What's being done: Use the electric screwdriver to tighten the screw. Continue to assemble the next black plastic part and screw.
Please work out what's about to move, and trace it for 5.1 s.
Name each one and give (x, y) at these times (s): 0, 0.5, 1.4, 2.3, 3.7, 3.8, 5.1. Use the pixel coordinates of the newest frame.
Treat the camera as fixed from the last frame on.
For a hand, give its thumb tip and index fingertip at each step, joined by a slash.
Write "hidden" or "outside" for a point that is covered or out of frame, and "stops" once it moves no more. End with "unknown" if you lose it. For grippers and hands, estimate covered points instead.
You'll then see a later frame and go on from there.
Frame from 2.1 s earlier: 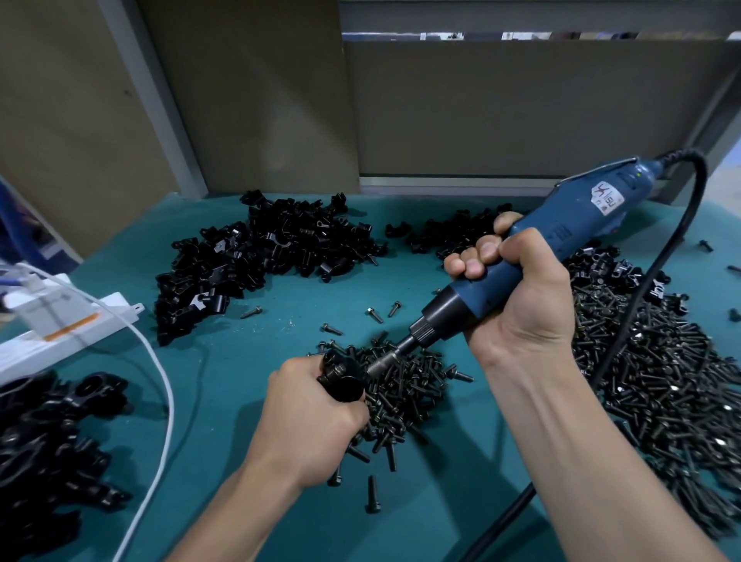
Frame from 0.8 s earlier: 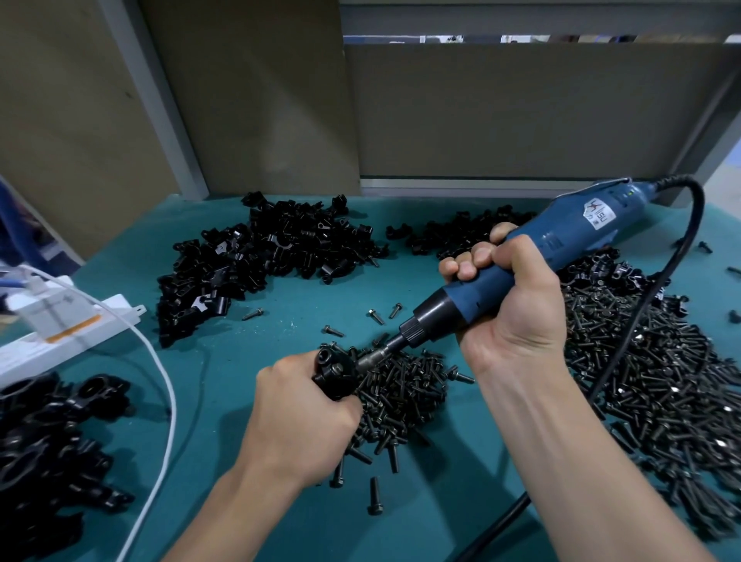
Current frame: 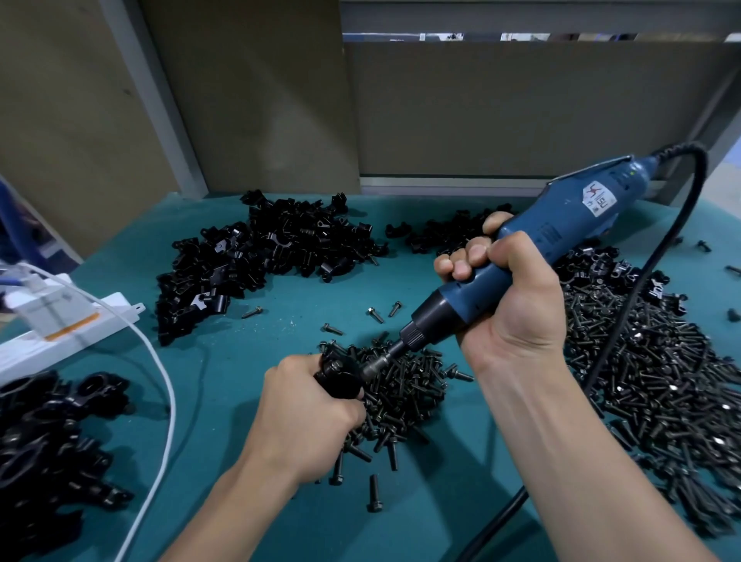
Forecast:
blue electric screwdriver: (519, 249) (534, 263) (461, 315) (431, 438) stops
black plastic clamp assembly: (339, 374) (355, 373) (312, 357) (326, 344) (336, 339) (340, 338) hidden
left hand: (346, 412)/(346, 403) (353, 436)/(372, 408) (325, 382)/(350, 371) (350, 355)/(347, 319) (326, 351)/(304, 313) (324, 348)/(310, 317) outside
right hand: (471, 254)/(486, 232) (512, 246)/(511, 220) (453, 284)/(460, 284) (337, 337)/(343, 341) (339, 354)/(332, 315) (331, 373)/(347, 313) outside

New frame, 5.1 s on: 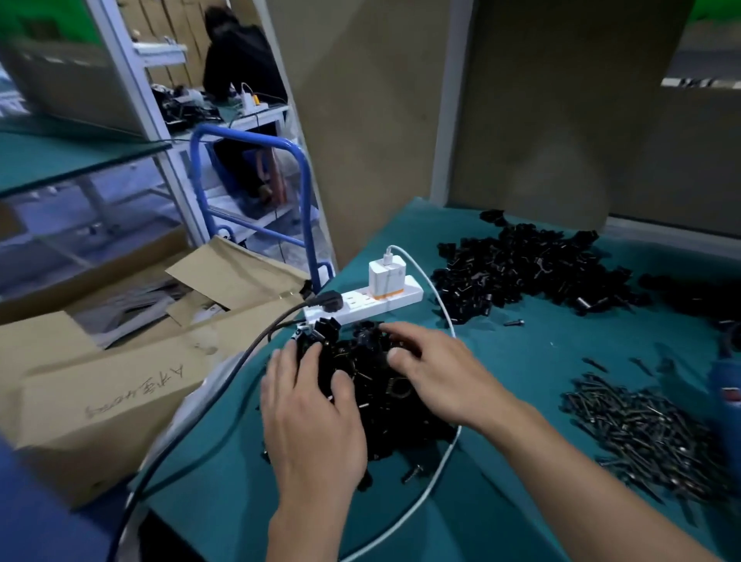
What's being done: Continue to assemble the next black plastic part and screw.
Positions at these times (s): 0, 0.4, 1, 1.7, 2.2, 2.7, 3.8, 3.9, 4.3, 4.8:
black plastic clamp body: hidden hidden hidden (667, 378) (731, 400) (712, 398) (693, 350) (717, 347) (700, 404) (664, 394)
left hand: (337, 373)/(316, 343) (557, 336)/(525, 292) (534, 339)/(502, 293) (684, 393)/(701, 360) (709, 415)/(727, 363) (721, 415)/outside (711, 358)/outside outside (720, 423)/outside (698, 413)/(715, 389)
right hand: (391, 351)/(378, 321) (531, 309)/(503, 280) (541, 302)/(527, 292) (682, 421)/(695, 368) (717, 417)/(727, 410) outside outside outside outside/(729, 431) (718, 427)/(723, 409)

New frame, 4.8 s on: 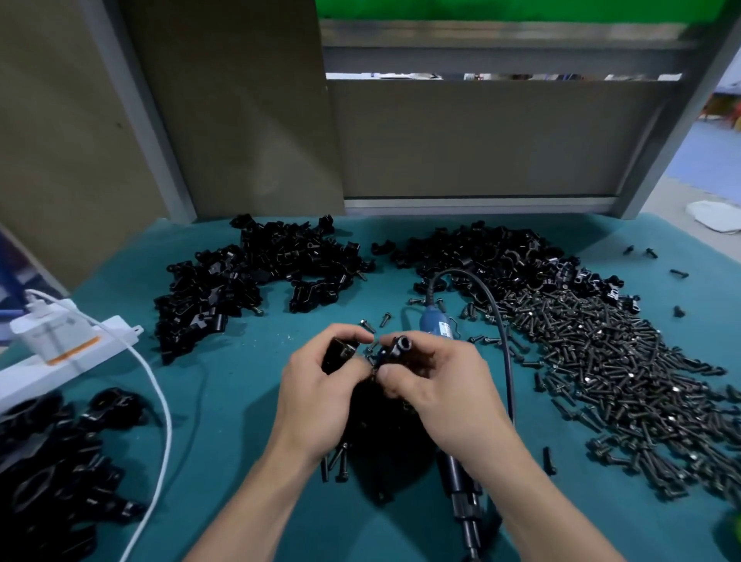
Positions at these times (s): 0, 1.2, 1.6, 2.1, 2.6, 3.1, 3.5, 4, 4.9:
black plastic clamp body: (339, 356) (366, 387) (375, 371) (315, 354) (323, 359) (345, 371) (364, 376) (367, 379) (375, 398)
small black plastic clamp half: (395, 350) (398, 389) (396, 367) hidden hidden hidden hidden hidden hidden
dark metal screw: hidden hidden hidden hidden hidden (398, 362) (391, 361) (380, 373) (381, 372)
left hand: (366, 362)/(374, 334) (382, 420)/(388, 339) (409, 373)/(406, 348) (299, 326)/(318, 336) (314, 331)/(332, 342) (337, 343)/(359, 355) (379, 376)/(387, 369) (393, 389)/(404, 366) (392, 383)/(395, 410)
right hand: (380, 368)/(375, 351) (377, 407)/(347, 372) (390, 391)/(388, 322) (400, 417)/(368, 395) (411, 378)/(379, 362) (395, 363)/(394, 363) (396, 364)/(393, 347) (387, 373)/(385, 374) (387, 369)/(386, 376)

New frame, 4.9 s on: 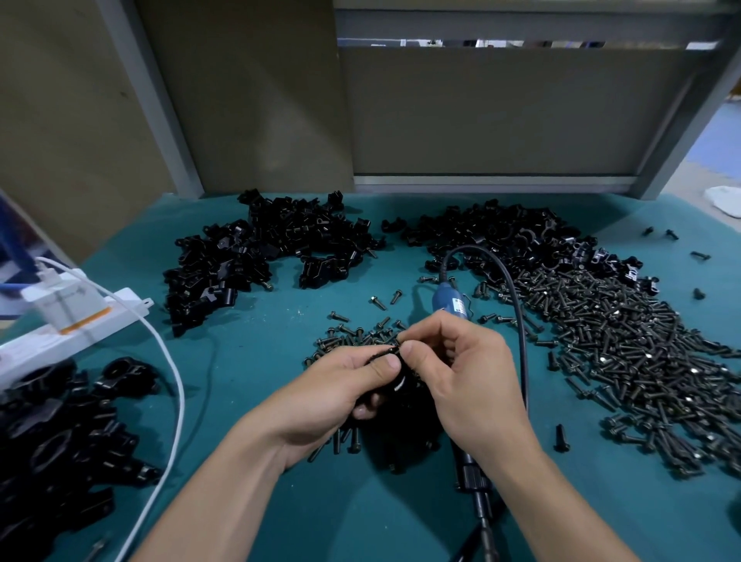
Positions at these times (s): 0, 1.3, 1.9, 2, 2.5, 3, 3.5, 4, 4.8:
black plastic clamp body: (388, 371) (382, 353) (380, 353) (376, 350) (378, 350) (374, 352) stops
left hand: (406, 356)/(408, 383) (409, 353)/(405, 362) (402, 351)/(404, 354) (400, 346)/(397, 352) (401, 351)/(404, 349) (403, 366)/(403, 338) (401, 359)/(410, 331) (397, 358)/(410, 339) (401, 365)/(417, 345)
right hand: (400, 343)/(400, 349) (396, 341)/(405, 361) (396, 333)/(397, 371) (392, 338)/(400, 363) (395, 337)/(403, 368) (404, 340)/(407, 365) (395, 329)/(402, 369) (394, 339)/(399, 358) (394, 333)/(408, 374)

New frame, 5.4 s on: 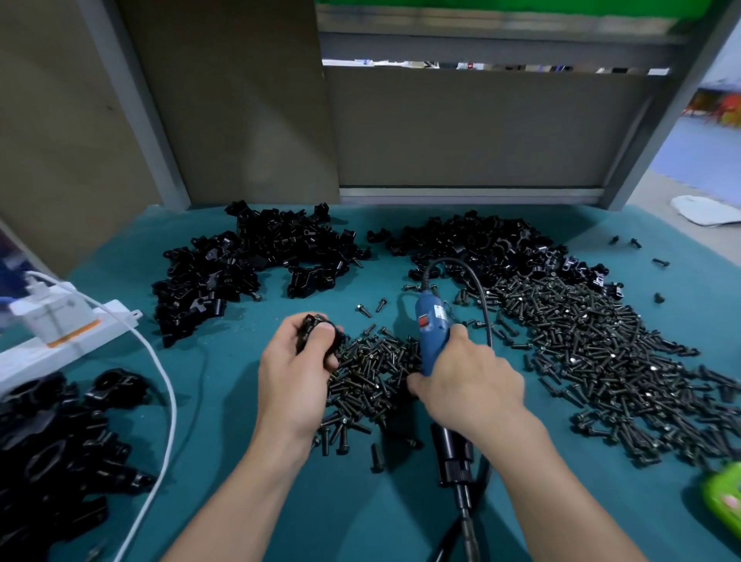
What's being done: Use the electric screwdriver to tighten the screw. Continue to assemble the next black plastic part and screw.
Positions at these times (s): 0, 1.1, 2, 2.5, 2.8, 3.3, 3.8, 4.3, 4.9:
blue electric screwdriver: (438, 369) (484, 273) (474, 266) (471, 271) (467, 277) (465, 272) (475, 251) (481, 278) (441, 303)
black plastic clamp body: (316, 334) (348, 358) (348, 365) (344, 367) (340, 364) (342, 360) (354, 369) (319, 347) (310, 333)
left hand: (326, 324)/(336, 325) (381, 365)/(370, 354) (365, 373)/(355, 371) (361, 377)/(356, 376) (356, 376)/(349, 376) (371, 366)/(343, 323) (383, 386)/(362, 343) (355, 341)/(338, 335) (336, 339)/(332, 321)
right hand: (407, 369)/(448, 350) (456, 255)/(473, 256) (436, 250)/(455, 253) (432, 253)/(452, 254) (432, 257)/(453, 260) (433, 251)/(454, 254) (430, 242)/(449, 234) (466, 248)/(470, 251) (426, 292)/(439, 320)

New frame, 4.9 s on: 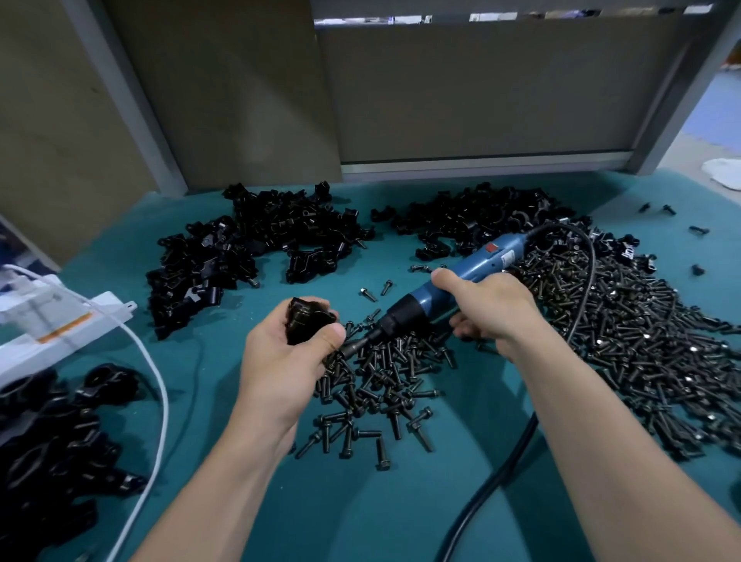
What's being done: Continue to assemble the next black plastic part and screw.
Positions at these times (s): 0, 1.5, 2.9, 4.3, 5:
blue electric screwdriver: (452, 284) (464, 302) stops
black plastic clamp body: (308, 321) (380, 354) (377, 354) (381, 364) (373, 364)
dark metal screw: hidden (413, 340) (405, 350) (407, 354) (399, 359)
left hand: (337, 327)/(331, 308) (411, 375)/(402, 337) (403, 380)/(402, 342) (409, 386)/(398, 341) (398, 384)/(393, 341)
right hand: (434, 272)/(449, 303) (420, 346)/(417, 339) (409, 355)/(406, 361) (409, 346)/(419, 375) (399, 364)/(410, 368)

